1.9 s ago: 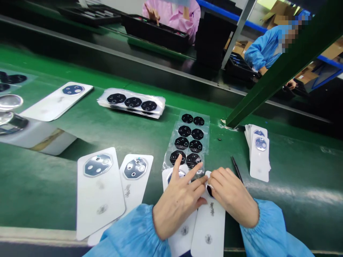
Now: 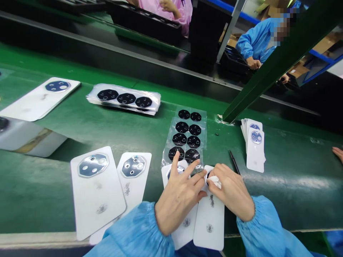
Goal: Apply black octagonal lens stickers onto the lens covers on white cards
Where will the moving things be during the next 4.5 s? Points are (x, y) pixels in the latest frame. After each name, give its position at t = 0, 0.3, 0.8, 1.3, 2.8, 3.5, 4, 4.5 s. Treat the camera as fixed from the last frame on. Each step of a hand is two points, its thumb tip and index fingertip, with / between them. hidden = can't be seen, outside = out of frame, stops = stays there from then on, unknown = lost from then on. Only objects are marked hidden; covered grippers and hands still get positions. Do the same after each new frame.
small white wiping cloth: (215, 181) (214, 178) (213, 178) (224, 168) (225, 167) (218, 175) (216, 170) (215, 171)
right hand: (211, 179)/(212, 183) (212, 176)/(212, 180) (211, 175)/(211, 181) (221, 165)/(220, 171) (218, 164)/(220, 168) (214, 173)/(214, 178) (215, 169)/(212, 172) (215, 170)/(212, 173)

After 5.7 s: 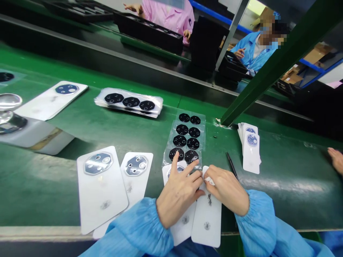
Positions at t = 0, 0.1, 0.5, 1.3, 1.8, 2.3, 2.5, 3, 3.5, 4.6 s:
small white wiping cloth: (209, 180) (209, 177) (210, 181) (210, 177) (208, 178) (216, 185) (215, 177) (210, 178) (209, 177) (236, 176)
right hand: (209, 179)/(206, 182) (208, 178)/(206, 181) (209, 178)/(206, 181) (208, 177)/(206, 181) (209, 178)/(205, 183) (214, 183)/(212, 188) (213, 176)/(211, 180) (210, 179)/(207, 183) (209, 176)/(206, 180) (235, 170)/(230, 169)

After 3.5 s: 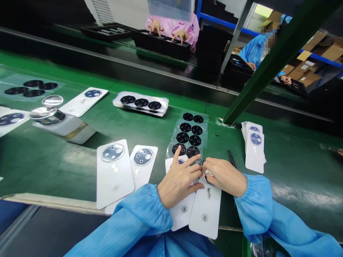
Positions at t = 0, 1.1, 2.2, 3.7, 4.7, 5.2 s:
white card with black lens cover: (207, 201) (208, 199) (208, 198) (213, 173) (211, 170) (210, 169)
small white wiping cloth: (208, 173) (236, 172) (231, 177) (220, 183) (215, 175) (214, 176)
left hand: (205, 185)/(203, 178) (205, 182)/(205, 179) (205, 191)/(209, 165) (209, 168)/(205, 163) (206, 167)/(201, 164) (206, 167)/(202, 162)
right hand: (209, 172)/(206, 175) (235, 167)/(231, 166) (228, 169)/(226, 171) (214, 175)/(211, 178) (211, 168)/(209, 172) (211, 168)/(208, 171)

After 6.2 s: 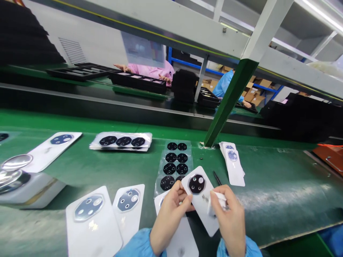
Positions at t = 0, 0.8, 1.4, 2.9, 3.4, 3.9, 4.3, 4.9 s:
white card with black lens cover: (204, 201) (200, 219) (196, 219) (195, 220) (154, 244) outside (174, 241) (178, 237)
small white wiping cloth: (217, 202) (223, 211) (218, 223) (215, 221) (234, 204) (203, 174) stops
left hand: (196, 192)/(193, 189) (194, 195)/(196, 188) (198, 192)/(200, 185) (197, 195)/(197, 182) (148, 230)/(149, 201) (126, 240)/(124, 207) (174, 218)/(171, 196) (177, 214)/(175, 194)
right hand: (214, 193)/(213, 198) (217, 194)/(215, 200) (212, 205)/(213, 217) (209, 200)/(208, 211) (231, 197)/(231, 196) (223, 180)/(219, 178) (222, 205)/(221, 196) (223, 203)/(220, 200)

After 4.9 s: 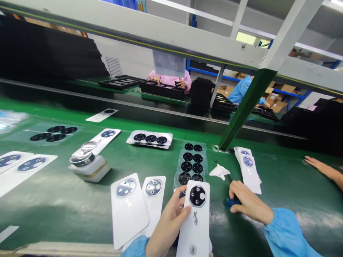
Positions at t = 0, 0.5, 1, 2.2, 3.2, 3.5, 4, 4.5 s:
blue translucent octagonal film: (232, 203) (227, 197) (205, 190) (202, 198) stops
right hand: (236, 206)/(234, 201) (224, 198)/(225, 203) (208, 187)/(208, 196) (200, 191)/(200, 194) (198, 190)/(197, 195) stops

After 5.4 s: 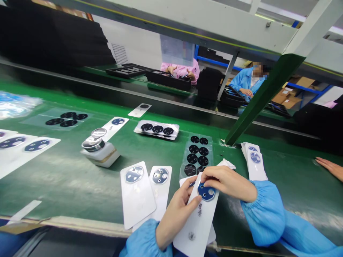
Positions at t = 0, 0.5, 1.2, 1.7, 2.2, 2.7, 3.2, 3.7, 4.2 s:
white card with black lens cover: (199, 214) (198, 215) (198, 215) (198, 215) (197, 216) (203, 222) (200, 217) (194, 211) (194, 209)
blue translucent octagonal film: (207, 191) (206, 192) (206, 191) (206, 191) (205, 192) (208, 199) (204, 195) (200, 188) (199, 186)
left hand: (205, 194)/(201, 178) (205, 194)/(200, 180) (204, 196)/(200, 178) (204, 195)/(200, 177) (203, 193)/(200, 179) (208, 203)/(203, 189) (202, 199)/(197, 186) (200, 193)/(193, 180) (200, 190)/(193, 178)
right hand: (205, 182)/(204, 187) (208, 183)/(204, 187) (208, 183)/(201, 184) (207, 182)/(201, 183) (208, 183)/(202, 184) (211, 190)/(204, 191) (207, 188)/(205, 188) (205, 182)/(201, 179) (205, 180)/(201, 174)

